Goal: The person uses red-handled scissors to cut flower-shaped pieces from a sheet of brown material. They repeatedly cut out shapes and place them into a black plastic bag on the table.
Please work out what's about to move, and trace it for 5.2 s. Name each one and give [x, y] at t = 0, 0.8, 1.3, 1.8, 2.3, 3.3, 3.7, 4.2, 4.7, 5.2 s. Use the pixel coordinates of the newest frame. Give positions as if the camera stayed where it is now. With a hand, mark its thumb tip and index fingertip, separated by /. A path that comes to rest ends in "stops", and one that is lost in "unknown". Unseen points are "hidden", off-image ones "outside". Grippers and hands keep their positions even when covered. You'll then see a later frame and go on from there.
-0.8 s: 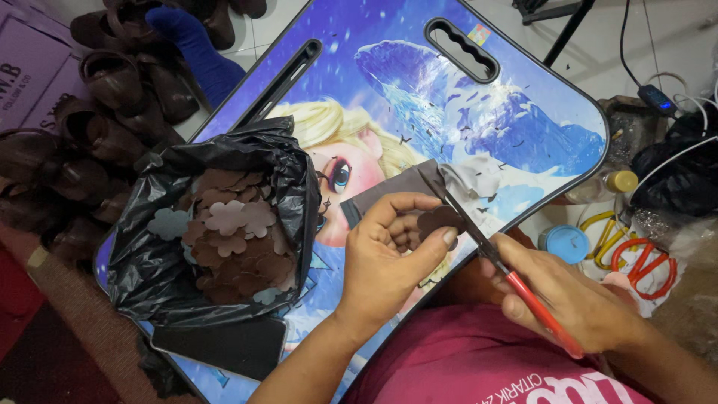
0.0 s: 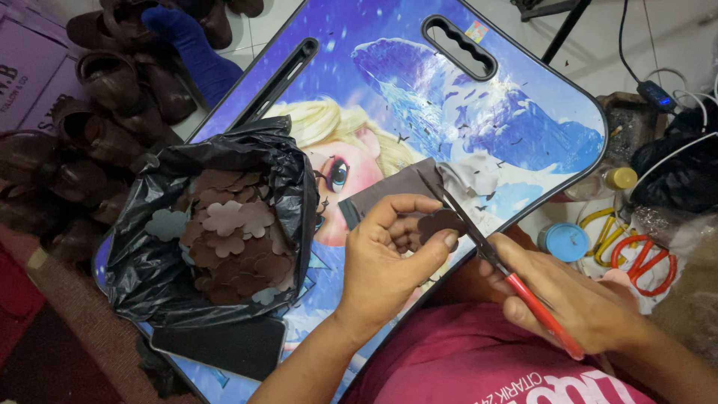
red-handled scissors: [501, 267] [501, 263] [504, 262] [502, 263] [504, 266] [497, 266] [498, 265] [512, 232] [506, 247] [502, 264]
brown flower-shaped cutout: [439, 226] [435, 218] [435, 215] [435, 215] [445, 221] [455, 231] [452, 231] [423, 204] [442, 222] [452, 240]
left hand: [449, 241]/[437, 207] [441, 231]/[426, 200] [433, 227]/[417, 198] [432, 225]/[417, 198] [440, 231]/[427, 206] [463, 241]/[455, 231] [458, 241]/[450, 223] [427, 212]/[423, 194] [431, 216]/[437, 205] [444, 231]/[444, 226]
right hand: [511, 306]/[493, 235] [510, 302]/[496, 262] [501, 304]/[488, 249] [508, 306]/[494, 266] [508, 307]/[489, 264] [493, 307]/[468, 234] [487, 302]/[489, 268] [499, 270]/[506, 240] [497, 286]/[501, 246] [506, 306]/[497, 264]

